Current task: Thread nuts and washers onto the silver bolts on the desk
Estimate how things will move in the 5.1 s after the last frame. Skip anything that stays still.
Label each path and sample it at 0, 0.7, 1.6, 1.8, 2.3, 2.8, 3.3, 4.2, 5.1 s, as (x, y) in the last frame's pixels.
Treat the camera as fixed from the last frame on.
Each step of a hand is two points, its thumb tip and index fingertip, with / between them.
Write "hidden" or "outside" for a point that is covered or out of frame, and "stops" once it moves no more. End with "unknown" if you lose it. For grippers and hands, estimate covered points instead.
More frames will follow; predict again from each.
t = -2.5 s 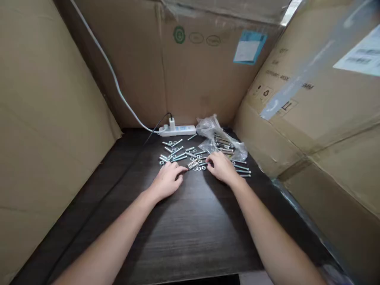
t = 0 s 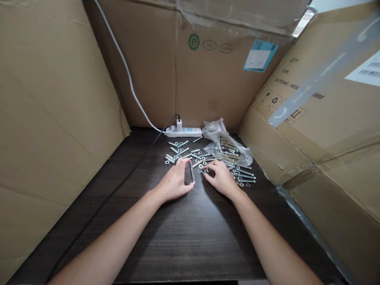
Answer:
silver sleeved anchor bolt: (192, 173) (194, 175) (201, 181) (201, 180) (199, 179) (196, 177) (197, 177) (196, 178) (201, 179)
left hand: (193, 183)/(193, 164) (194, 187)/(196, 166) (199, 193)/(203, 169) (200, 192)/(203, 168) (197, 189)/(202, 166) (195, 188)/(197, 167) (195, 189)/(199, 168) (195, 189)/(198, 167) (199, 190)/(204, 169)

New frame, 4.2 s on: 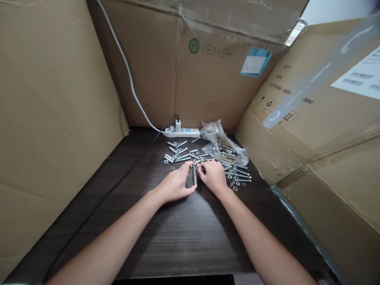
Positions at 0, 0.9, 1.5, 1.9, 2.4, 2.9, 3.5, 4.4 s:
silver hex nut: hidden hidden hidden hidden (207, 170) (207, 168) (202, 167) (198, 171)
right hand: (201, 167)/(200, 170) (204, 166)/(199, 165) (204, 167)/(199, 164) (202, 167)/(199, 165) (212, 167)/(209, 167) (207, 170)/(206, 168) (203, 166)/(198, 164) (200, 171)/(195, 170)

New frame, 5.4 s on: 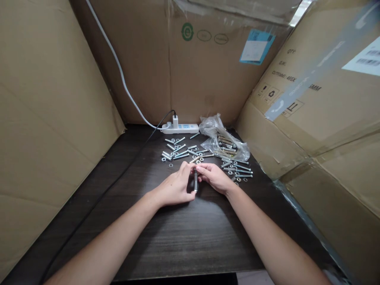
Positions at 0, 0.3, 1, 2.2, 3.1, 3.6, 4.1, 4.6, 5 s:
right hand: (196, 169)/(191, 172) (197, 169)/(190, 172) (198, 169)/(194, 171) (198, 169)/(194, 170) (199, 167)/(194, 168) (200, 167)/(194, 168) (200, 167)/(195, 168) (200, 167)/(196, 168) (200, 168)/(199, 168)

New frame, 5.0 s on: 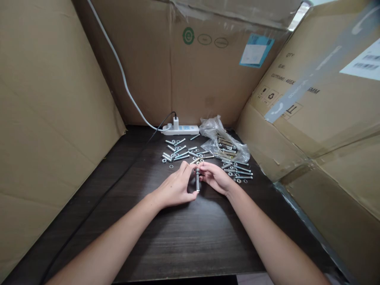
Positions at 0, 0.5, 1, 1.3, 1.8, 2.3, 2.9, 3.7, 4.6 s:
right hand: (200, 169)/(199, 169) (198, 171)/(196, 172) (198, 171)/(196, 172) (199, 168)/(197, 171) (199, 169)/(199, 172) (197, 171)/(195, 173) (198, 171)/(195, 172) (196, 173)/(192, 172) (197, 171)/(196, 173)

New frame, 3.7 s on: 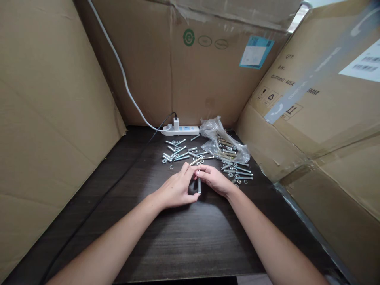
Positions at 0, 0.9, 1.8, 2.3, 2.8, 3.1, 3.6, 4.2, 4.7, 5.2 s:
silver sleeved anchor bolt: (199, 184) (198, 182) (196, 167) (224, 146) hidden hidden hidden hidden hidden hidden
long silver bolt: hidden hidden hidden (242, 178) (242, 178) (242, 178) (240, 180) (203, 170) (205, 166) (215, 156)
silver metal sleeve: hidden hidden (231, 181) (231, 181) (231, 181) (231, 181) (231, 181) (204, 184) (201, 184) (195, 169)
silver hex nut: (198, 173) (197, 172) (199, 161) hidden hidden hidden hidden hidden hidden hidden
left hand: (197, 195)/(202, 170) (199, 194)/(202, 167) (195, 175)/(191, 182) (190, 175)/(191, 180) (188, 176)/(191, 178) (189, 176)/(191, 179) (190, 178)/(192, 181) (200, 194)/(202, 193) (196, 188)/(197, 187) (193, 173)/(194, 173)
right hand: (196, 174)/(192, 173) (197, 171)/(196, 174) (197, 167)/(194, 164) (227, 148)/(224, 146) (234, 153)/(229, 151) (254, 176)/(248, 175) (247, 183)/(242, 181) (212, 172)/(208, 171) (211, 166)/(208, 165) (220, 159)/(218, 157)

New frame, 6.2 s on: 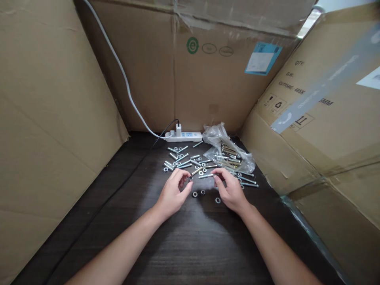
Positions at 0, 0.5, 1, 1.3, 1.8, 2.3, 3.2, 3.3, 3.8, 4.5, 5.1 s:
long silver bolt: (207, 176) (205, 177) (202, 180) (200, 181) (192, 180) (191, 181) (188, 194) (189, 193) (193, 190) (198, 189) (201, 190)
silver metal sleeve: (189, 179) (189, 182) (190, 184) (192, 184) (189, 182) (188, 182) (187, 188) (188, 188) (190, 187) (195, 187) (198, 192)
thin silver washer: (218, 200) (218, 200) (218, 200) (218, 200) (218, 200) (218, 200) (218, 199) (218, 199) (197, 196) (203, 191) (204, 190)
left hand: (190, 182)/(191, 180) (193, 184)/(196, 181) (195, 186)/(196, 184) (196, 187)/(197, 184) (195, 183)/(196, 183) (195, 184)/(196, 183) (190, 178)/(185, 179) (190, 178)/(184, 179) (191, 176)/(183, 179) (192, 180)/(188, 182) (202, 188)/(205, 195)
right hand: (216, 177)/(212, 175) (216, 177)/(211, 175) (208, 182)/(208, 176) (206, 185)/(205, 184) (212, 181)/(212, 179) (209, 186)/(202, 184) (221, 202)/(220, 200) (221, 201)/(220, 201) (197, 201)/(199, 200) (202, 194)/(206, 193) (208, 189)/(207, 190)

